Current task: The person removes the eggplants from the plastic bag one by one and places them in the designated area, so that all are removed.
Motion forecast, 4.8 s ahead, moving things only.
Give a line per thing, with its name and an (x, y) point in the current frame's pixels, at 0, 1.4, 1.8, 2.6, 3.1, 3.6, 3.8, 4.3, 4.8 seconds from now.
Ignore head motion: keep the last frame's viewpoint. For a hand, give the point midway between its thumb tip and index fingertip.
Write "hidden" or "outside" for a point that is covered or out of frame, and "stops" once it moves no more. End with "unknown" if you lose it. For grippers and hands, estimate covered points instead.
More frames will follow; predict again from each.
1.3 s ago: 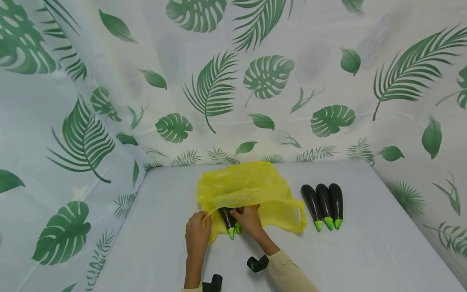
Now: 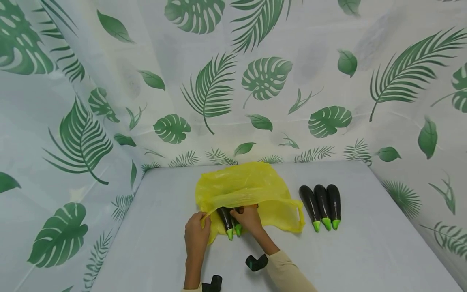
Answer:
dark purple eggplant with green stem: (236, 217) (241, 227) (238, 231) (251, 217) (286, 195) (324, 193) (334, 196) (348, 202) (348, 205)
right hand: (242, 205) (248, 221) (245, 229) (260, 215) (297, 194) (333, 193) (343, 196) (356, 202) (358, 205)

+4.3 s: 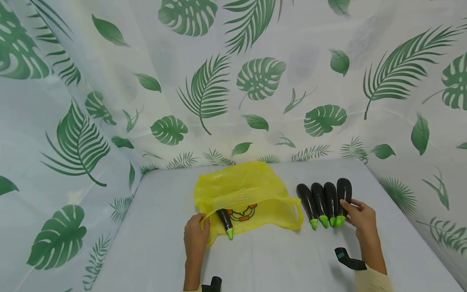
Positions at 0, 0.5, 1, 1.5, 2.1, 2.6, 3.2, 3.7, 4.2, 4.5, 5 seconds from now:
right hand: (352, 199) (354, 202) (355, 203) (354, 203) (356, 202) (354, 194) (263, 223) (245, 224) (238, 217) (235, 217) (231, 219)

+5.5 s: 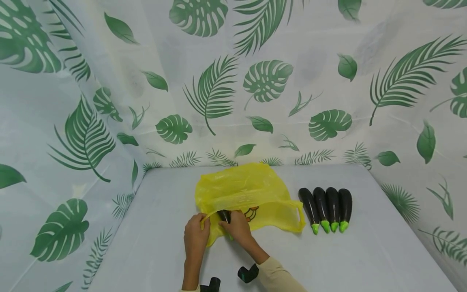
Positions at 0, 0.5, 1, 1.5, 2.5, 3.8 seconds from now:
dark purple eggplant with green stem: (226, 220) (227, 220) (230, 223) (230, 233) (254, 225) (351, 205)
right hand: (231, 222) (232, 220) (237, 219) (240, 231) (264, 223) (361, 205)

